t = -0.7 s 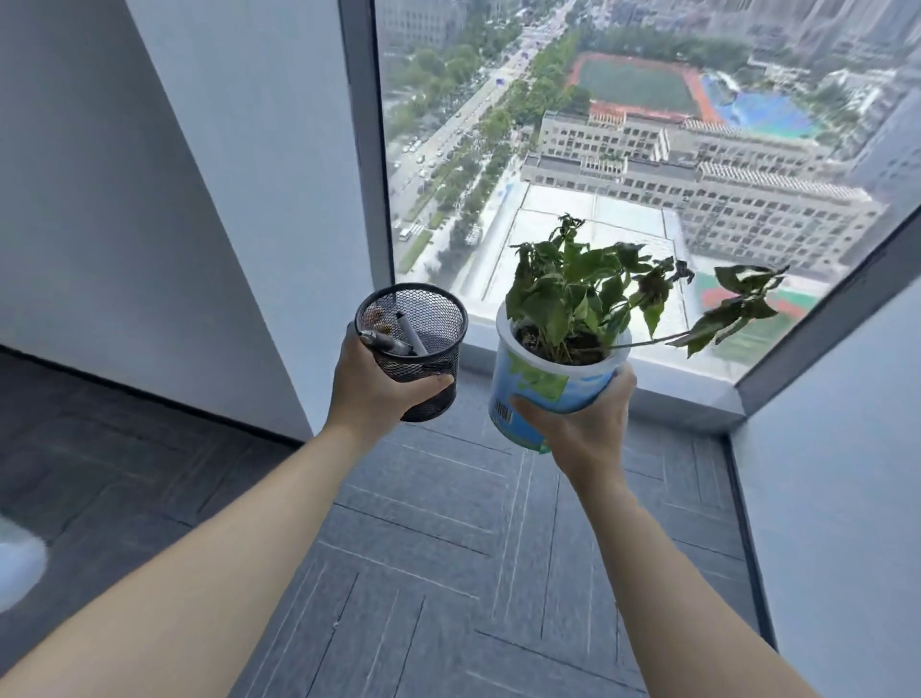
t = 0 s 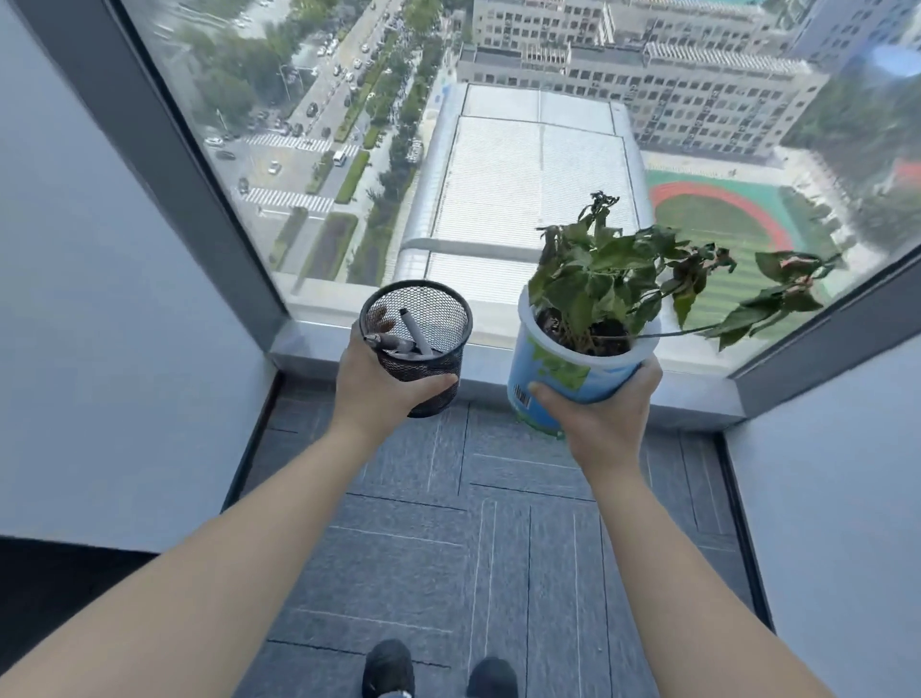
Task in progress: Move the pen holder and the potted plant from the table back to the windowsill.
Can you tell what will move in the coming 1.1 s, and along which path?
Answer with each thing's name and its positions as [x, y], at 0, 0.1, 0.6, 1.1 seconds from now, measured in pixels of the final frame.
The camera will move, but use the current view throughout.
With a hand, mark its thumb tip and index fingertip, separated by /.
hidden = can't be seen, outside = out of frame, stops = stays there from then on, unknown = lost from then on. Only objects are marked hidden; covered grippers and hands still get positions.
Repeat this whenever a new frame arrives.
black mesh pen holder: [416, 345] [437, 330] [468, 338] [470, 350]
leafy plant in blue pot: [587, 331] [583, 316] [545, 337] [527, 349]
left hand: [451, 380]/[395, 340] [473, 359]/[423, 329] [491, 351]/[461, 340] [481, 364]/[461, 346]
right hand: [528, 385]/[612, 340] [536, 362]/[605, 326] [522, 362]/[556, 343] [507, 367]/[538, 353]

